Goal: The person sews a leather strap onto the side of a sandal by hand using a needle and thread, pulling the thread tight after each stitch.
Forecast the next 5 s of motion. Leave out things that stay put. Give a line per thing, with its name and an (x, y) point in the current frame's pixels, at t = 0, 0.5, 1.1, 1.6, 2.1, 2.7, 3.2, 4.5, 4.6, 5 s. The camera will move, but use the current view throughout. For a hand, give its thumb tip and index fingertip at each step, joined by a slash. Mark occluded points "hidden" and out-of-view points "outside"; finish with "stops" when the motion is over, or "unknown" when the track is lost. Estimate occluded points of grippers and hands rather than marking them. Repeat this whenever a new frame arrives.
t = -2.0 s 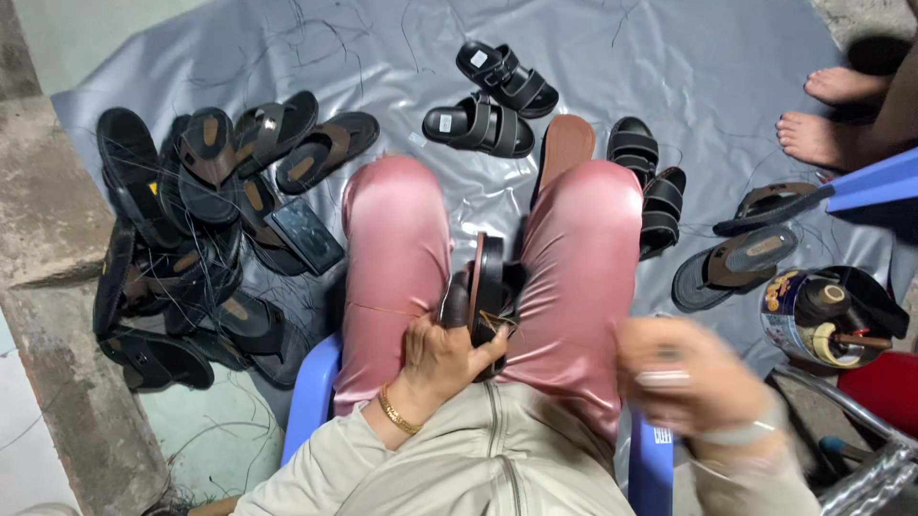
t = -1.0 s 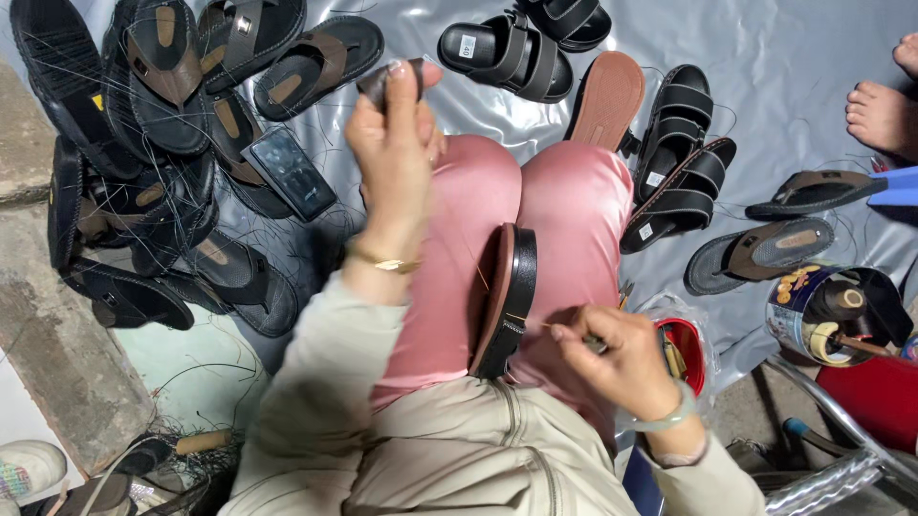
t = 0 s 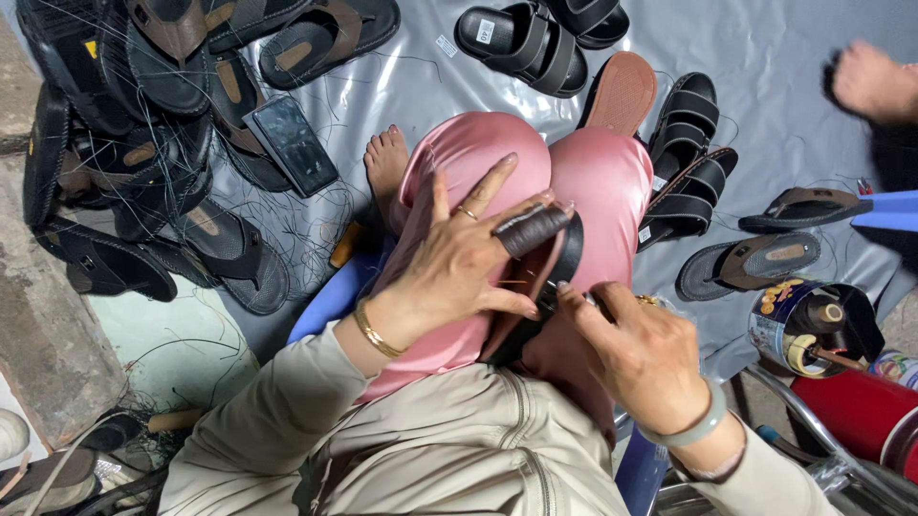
black sandal with brown sole: (539, 284) (550, 265) (555, 269) (540, 281) stops
sewing awl: (588, 301) (596, 315) (689, 323) (626, 328) (608, 317) (726, 340) (747, 353) (717, 342) (742, 323) (630, 309)
orange thread: (514, 284) (537, 317) (599, 291) (558, 304) (554, 299) (611, 314) (605, 312) (581, 300) (591, 304) (538, 296)
left hand: (532, 320)/(561, 213) (520, 379)/(522, 370) (556, 306)/(544, 250) (491, 304)/(485, 261) (492, 346)/(502, 335) (531, 202)/(518, 208) (432, 79)/(461, 99) (444, 22)/(464, 47) (405, 59)/(417, 88) (539, 309)/(556, 209)
right hand: (603, 324)/(566, 292) (576, 318)/(595, 299) (684, 332)/(657, 274) (592, 323)/(599, 309) (587, 326)/(621, 345) (738, 345)/(725, 348) (741, 351)/(720, 361) (676, 333)/(702, 341) (708, 335)/(726, 304) (621, 323)/(590, 291)

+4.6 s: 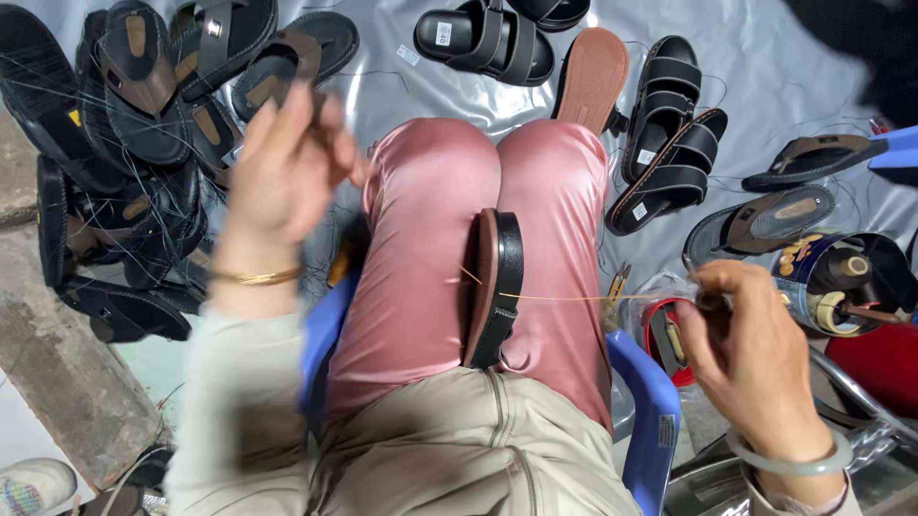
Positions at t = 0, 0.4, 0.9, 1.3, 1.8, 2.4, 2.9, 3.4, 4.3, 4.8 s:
black sandal with brown sole: (495, 287) (493, 287) (490, 282) (484, 282) (468, 274) (498, 276) (495, 288) (496, 285) (489, 282) (489, 282)
sewing awl: (706, 302) (580, 304) (572, 300) (543, 293) (537, 294) (676, 321) (580, 305) (533, 312) (623, 348) (613, 301)
orange thread: (559, 298) (508, 296) (508, 296) (508, 296) (490, 281) (578, 299) (513, 297) (505, 296) (423, 162) (501, 265)
left hand: (307, 90)/(329, 115) (487, 315)/(484, 214) (492, 310)/(491, 216) (477, 300)/(459, 247) (443, 292)/(447, 283) (509, 303)/(483, 240) (467, 334)/(447, 257) (479, 336)/(471, 271) (334, 14)/(392, 25) (363, 193)/(320, 144)
right hand: (673, 318)/(689, 284) (576, 318)/(536, 291) (593, 312)/(529, 288) (546, 305)/(544, 293) (528, 305)/(529, 280) (680, 321)/(647, 276) (549, 296)/(549, 295) (520, 319)/(552, 305) (672, 271)/(664, 307) (605, 311)/(595, 259)

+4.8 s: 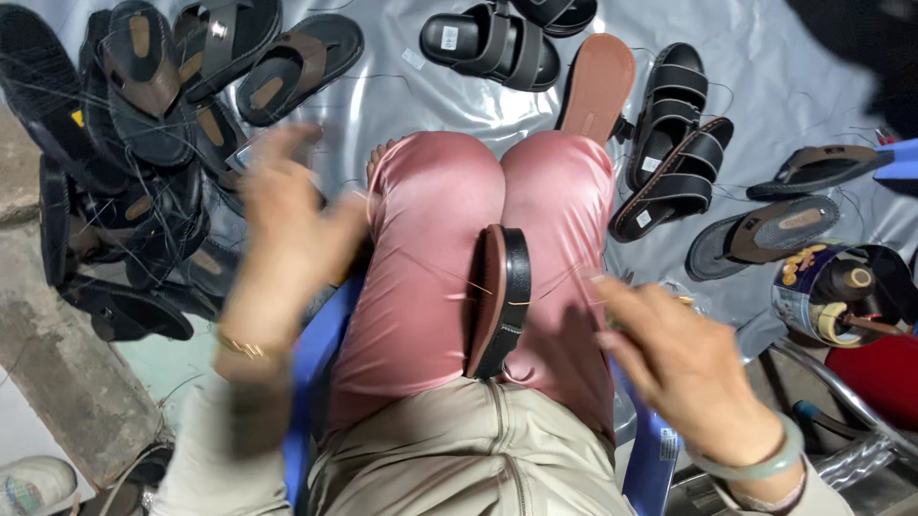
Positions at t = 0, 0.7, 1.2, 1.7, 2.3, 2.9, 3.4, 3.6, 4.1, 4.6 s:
black sandal with brown sole: (499, 300) (493, 296) (496, 294) (503, 285) (514, 301) (486, 317) (507, 363) (497, 350) (488, 307) (488, 307)
sewing awl: (620, 322) (576, 305) (573, 299) (564, 317) (649, 331) (588, 310) (591, 444) outside (595, 362) (724, 306)
orange thread: (545, 292) (545, 292) (545, 292) (482, 319) (574, 305) (516, 311) (516, 406) (508, 375) (529, 357) (553, 317)
left hand: (369, 209)/(327, 160) (497, 330)/(495, 224) (520, 325)/(513, 232) (466, 389)/(479, 348) (527, 328)/(514, 260) (486, 342)/(449, 292) (517, 398)/(499, 306) (510, 387)/(492, 289) (430, 221)/(448, 197) (322, 166)/(330, 171)
right hand: (612, 333)/(602, 280) (585, 326)/(536, 295) (588, 312)/(517, 263) (549, 325)/(541, 278) (656, 344)/(607, 290) (557, 308)/(555, 283) (557, 440)/(573, 456) outside (639, 355)/(633, 384) (689, 315)/(706, 281)

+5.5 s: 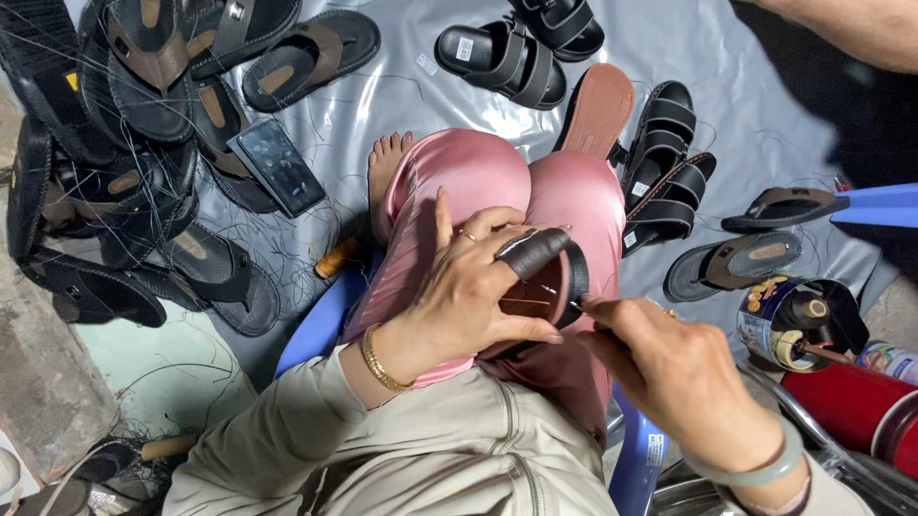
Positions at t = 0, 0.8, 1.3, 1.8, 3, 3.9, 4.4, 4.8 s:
black sandal with brown sole: (541, 291) (535, 294) (535, 294) (549, 290) (515, 327) (523, 295) (516, 302) (524, 303)
sewing awl: (600, 318) (594, 318) (607, 325) (746, 351) (802, 463) (714, 359) (602, 362) (596, 353)
orange thread: (528, 301) (515, 304) (536, 300) (628, 319) (663, 382) (576, 350) (486, 329) (494, 351)
left hand: (558, 343)/(555, 240) (500, 311)/(487, 315) (527, 314)/(525, 279) (565, 326)/(550, 242) (521, 385)/(508, 333) (341, 164)/(341, 152) (514, 359)/(523, 265) (528, 364)/(539, 275)
right hand: (588, 346)/(594, 317) (587, 332)/(566, 285) (584, 337)/(572, 287) (755, 371)/(707, 311) (875, 431)/(870, 397) (677, 364)/(693, 337) (583, 377)/(551, 344) (564, 368)/(541, 318)

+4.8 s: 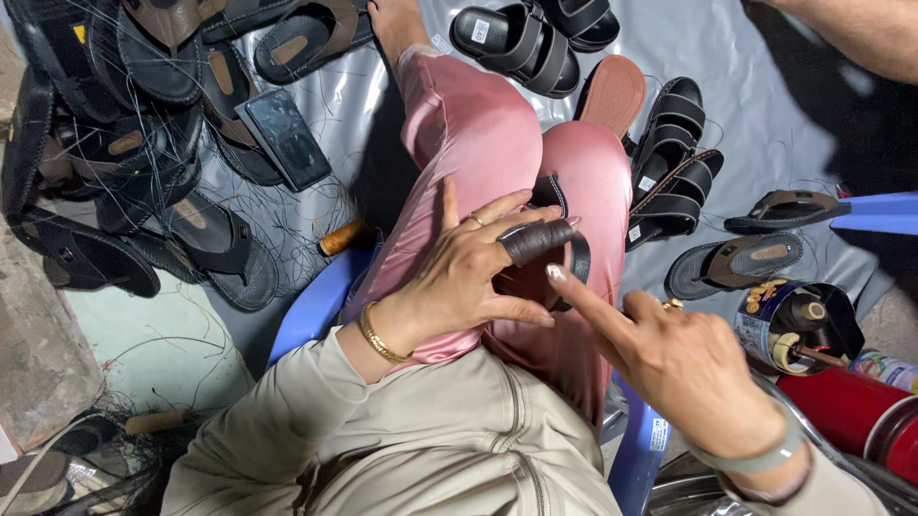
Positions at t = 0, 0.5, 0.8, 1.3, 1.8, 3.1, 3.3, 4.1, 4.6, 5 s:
sewing awl: (620, 315) (606, 329) (590, 326) (761, 359) (653, 317) (665, 388) (727, 358) (617, 327) (634, 342) (599, 335)
orange thread: (519, 303) (532, 331) (532, 295) (627, 314) (576, 315) (482, 234) (598, 321) (526, 306) (560, 334) (524, 312)
left hand: (548, 325)/(567, 231) (502, 354)/(502, 332) (514, 308)/(505, 304) (585, 321)/(571, 252) (517, 377)/(490, 302) (405, 68)/(428, 83) (383, 132)/(377, 120) (554, 336)/(573, 247) (524, 392)/(525, 377) (518, 330)/(504, 314)
right hand: (583, 332)/(564, 278) (592, 333)/(592, 287) (572, 331)/(577, 285) (741, 369)/(708, 315) (644, 330)/(629, 318) (632, 374)/(632, 379) (696, 351)/(707, 321) (604, 347)/(585, 321) (618, 353)/(624, 325) (585, 346)/(588, 307)

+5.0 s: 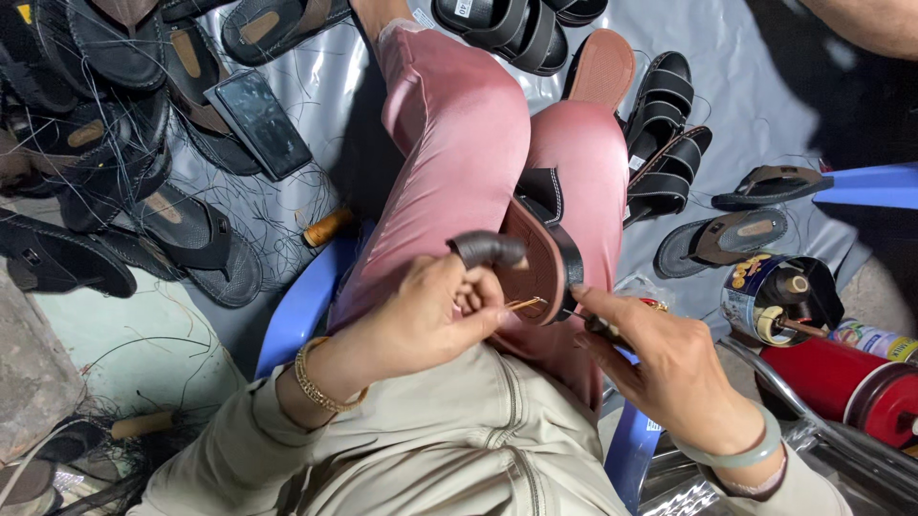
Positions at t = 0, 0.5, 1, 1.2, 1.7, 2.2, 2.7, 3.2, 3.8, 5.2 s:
black sandal with brown sole: (542, 251) (558, 236) (533, 253) (533, 253) (552, 221) (538, 210) stops
sewing awl: (600, 325) (758, 345) (690, 367) (633, 327) (613, 404) (720, 403) (664, 376) (620, 371) (610, 331) (565, 326)
orange thread: (522, 304) (655, 311) (591, 327) (568, 316) (565, 362) (572, 342) (570, 343) (480, 222) (561, 299) (516, 300)
left hand: (516, 323)/(502, 307) (590, 328)/(557, 303) (503, 388)/(499, 335) (522, 356)/(513, 252) (502, 288)/(558, 263) (478, 351)/(439, 335) (496, 265)/(521, 263) (383, 27)/(419, 45) (522, 327)/(535, 228) (494, 342)/(498, 327)
right hand: (585, 336)/(588, 297) (737, 345)/(706, 323) (687, 362)/(653, 377) (605, 332)/(615, 298) (565, 399)/(554, 391) (717, 407)/(704, 405) (619, 372)/(617, 373) (598, 362)/(593, 372) (598, 344)/(567, 310) (548, 327)/(555, 292)

